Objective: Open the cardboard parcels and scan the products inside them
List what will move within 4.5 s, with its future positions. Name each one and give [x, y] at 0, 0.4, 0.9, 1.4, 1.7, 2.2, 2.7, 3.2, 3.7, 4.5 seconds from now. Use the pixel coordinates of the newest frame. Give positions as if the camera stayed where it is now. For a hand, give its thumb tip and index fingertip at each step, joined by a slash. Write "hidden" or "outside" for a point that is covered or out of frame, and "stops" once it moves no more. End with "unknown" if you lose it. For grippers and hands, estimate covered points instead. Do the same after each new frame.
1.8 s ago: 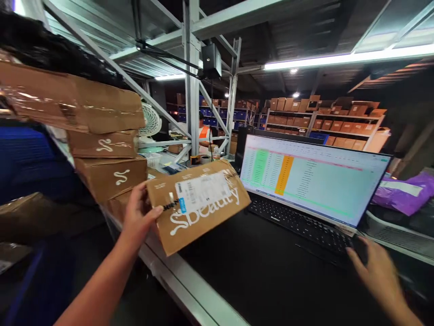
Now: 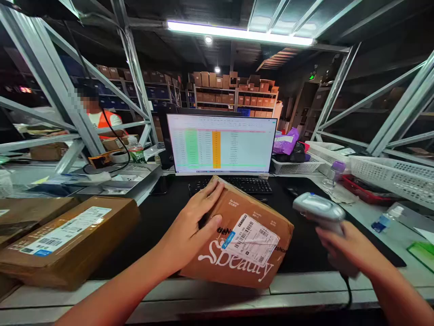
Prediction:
brown Sbeauty cardboard parcel with printed tape: [237, 237] [238, 234] [232, 242] [226, 232] [225, 225] [212, 226] [204, 245] [211, 240] [214, 233] [214, 237]
grey handheld barcode scanner: [325, 222] [348, 280] [349, 220] stops
slim black utility knife: hidden hidden hidden [254, 198] [254, 198] [254, 198] [254, 198] [254, 198] [259, 199] [250, 219]
left hand: [221, 215]/[222, 183] [215, 208]/[213, 179] [177, 211]/[187, 204] [222, 238]/[226, 215] [239, 246]/[243, 219] [200, 266]/[202, 234] [181, 298]/[187, 259] [177, 285]/[190, 254] [200, 222]/[202, 215] [212, 223]/[210, 216]
right hand: [313, 229]/[319, 240] [328, 299]/[310, 266] [343, 220]/[350, 225] unknown

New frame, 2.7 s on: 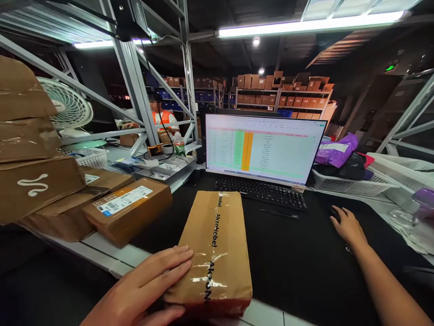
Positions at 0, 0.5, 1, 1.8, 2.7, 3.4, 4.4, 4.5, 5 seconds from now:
brown Sbeauty cardboard parcel with printed tape: [214, 254] [222, 250] [224, 246] [223, 250] [202, 225] [193, 238] [190, 242] [189, 242] [185, 241]
slim black utility knife: [281, 214] [281, 214] [287, 217] [267, 249] [239, 200] [227, 291] [167, 196] [143, 194] [133, 209]
left hand: [180, 303]/[193, 264] [181, 286]/[198, 259] [212, 229]/[217, 220] [223, 234]/[224, 224] [180, 260]/[158, 226] [171, 232]/[182, 215] [168, 225]/[182, 226] [167, 225]/[181, 227] [164, 229]/[174, 231]
right hand: [332, 215]/[334, 207] [294, 217]/[296, 210] [285, 212]/[286, 207] [325, 274]/[289, 237] [244, 203]/[248, 202] [264, 283]/[243, 266] [211, 196]/[207, 188] [194, 193]/[190, 188] [200, 204]/[200, 209]

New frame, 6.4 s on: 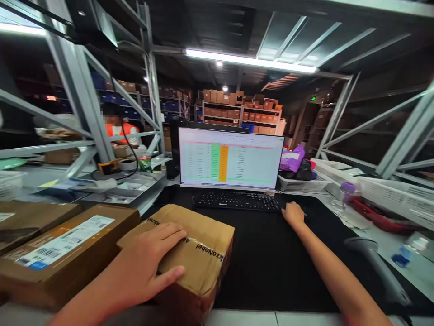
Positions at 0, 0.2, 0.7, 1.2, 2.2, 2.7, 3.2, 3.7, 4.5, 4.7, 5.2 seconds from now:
brown Sbeauty cardboard parcel with printed tape: [184, 258] [186, 262] [179, 262] [189, 262] [177, 273] [186, 266] [167, 282] [168, 284] [163, 270] [157, 273] [173, 277]
slim black utility knife: [298, 212] [284, 213] stops
white printed paper slips: hidden hidden hidden hidden [184, 242] [184, 242] [184, 242] [165, 236] [209, 250] stops
left hand: [179, 266]/[186, 237] [181, 266]/[186, 235] [210, 309]/[212, 245] [212, 298]/[210, 241] unknown
right hand: [273, 198]/[276, 192] [241, 210]/[236, 200] [227, 265]/[208, 239] [225, 239]/[212, 227] [238, 213]/[236, 199] [226, 225]/[225, 238] [209, 226]/[204, 220] [175, 257]/[172, 213] [265, 229]/[265, 215] [193, 276]/[182, 252] [240, 300]/[242, 300]

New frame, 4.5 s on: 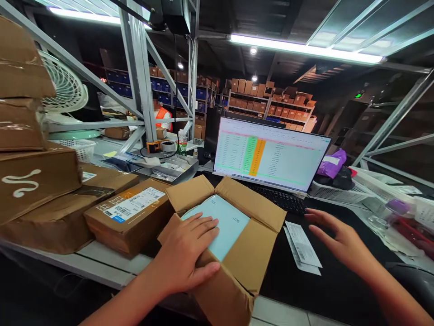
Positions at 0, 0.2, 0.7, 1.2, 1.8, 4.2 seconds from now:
brown Sbeauty cardboard parcel with printed tape: [224, 244] [224, 247] [232, 254] [235, 252] [226, 239] [218, 224]
pale blue product box: [207, 232] [207, 232] [207, 232] [207, 232] [215, 235] outside
pale blue product box: [227, 215] [227, 215] [227, 215] [227, 215] [222, 208] [311, 249]
left hand: [219, 263]/[221, 231] [219, 254]/[217, 237] [213, 252]/[213, 247] [213, 248]/[214, 245] [220, 242]/[217, 226] outside
right hand: [310, 230]/[306, 216] [254, 257]/[239, 233] [292, 290]/[295, 290] [269, 260]/[258, 245] [247, 228]/[237, 199] [415, 317]/[396, 298]

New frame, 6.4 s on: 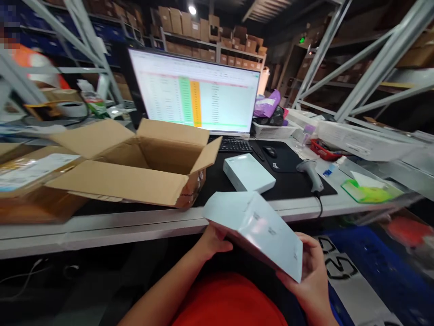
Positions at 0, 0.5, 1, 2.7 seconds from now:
pale blue product box: [256, 231] [227, 221] [224, 221] [229, 243]
left hand: [242, 243]/[238, 219] [226, 239]/[214, 220] [214, 224]/[206, 214] [211, 265]/[209, 239]
right hand: [275, 265]/[296, 238] [315, 189]/[322, 181] [299, 168]/[302, 174] [289, 171]/[293, 166]

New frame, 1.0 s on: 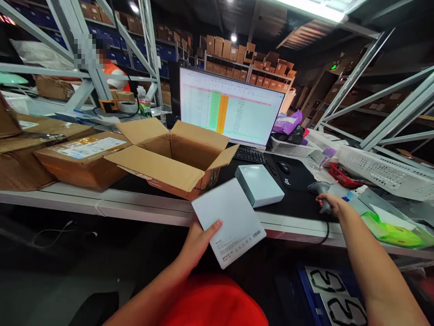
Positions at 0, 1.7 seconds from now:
pale blue product box: [229, 222] [230, 242]
left hand: [220, 221]/[214, 212] [211, 258]/[213, 234]
right hand: [312, 189]/[315, 195] [302, 190]/[307, 186]

